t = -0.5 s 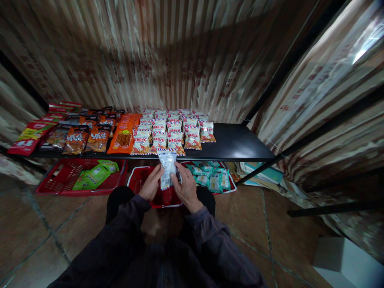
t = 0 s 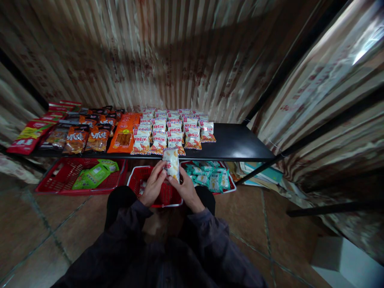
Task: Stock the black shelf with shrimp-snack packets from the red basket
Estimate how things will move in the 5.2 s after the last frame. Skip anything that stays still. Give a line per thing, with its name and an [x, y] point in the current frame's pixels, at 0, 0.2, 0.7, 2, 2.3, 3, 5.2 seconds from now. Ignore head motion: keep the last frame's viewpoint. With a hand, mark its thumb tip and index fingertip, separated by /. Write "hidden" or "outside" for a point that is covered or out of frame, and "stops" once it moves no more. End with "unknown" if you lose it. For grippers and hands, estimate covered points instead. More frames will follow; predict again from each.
white shrimp-snack packet with striped edges: [171, 165] [174, 165] [177, 164] [203, 160] [209, 158] [215, 138] [212, 141]
left hand: [165, 170]/[166, 162] [166, 170]/[163, 161] [172, 175]/[170, 171] [205, 161]/[199, 160] [211, 159]/[206, 157] unknown
right hand: [169, 178]/[173, 164] [176, 174]/[176, 166] [183, 168]/[181, 165] [215, 160]/[208, 158] [221, 157]/[214, 156] [225, 137]/[219, 139] [217, 130]/[213, 131]

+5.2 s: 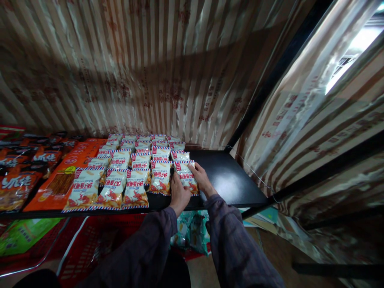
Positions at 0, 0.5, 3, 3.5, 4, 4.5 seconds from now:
white shrimp-snack packet with striped edges: [104, 245] [104, 245] hidden hidden [116, 254] [107, 254]

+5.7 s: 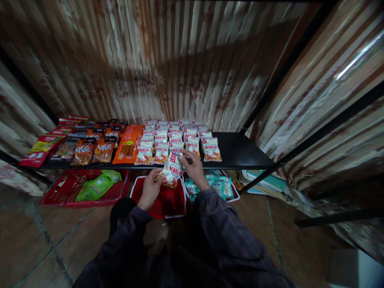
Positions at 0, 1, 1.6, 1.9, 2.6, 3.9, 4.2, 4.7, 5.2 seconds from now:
white shrimp-snack packet with striped edges: [173, 168] [175, 174] [162, 163] [161, 163] [166, 164] [162, 167] [163, 170] stops
left hand: [166, 175]/[164, 171] [166, 180]/[165, 174] [156, 173]/[155, 170] [155, 172]/[154, 171] [161, 174]/[159, 172] [161, 161]/[154, 158] [157, 159]/[154, 160] [156, 157]/[154, 164] [152, 158]/[150, 162]
right hand: [180, 158]/[180, 152] [175, 151]/[174, 156] [180, 161]/[179, 158] [174, 171]/[174, 171] [176, 174]/[179, 173] [172, 183]/[169, 181] [170, 187]/[165, 185] [169, 190]/[164, 193] [166, 194]/[160, 192]

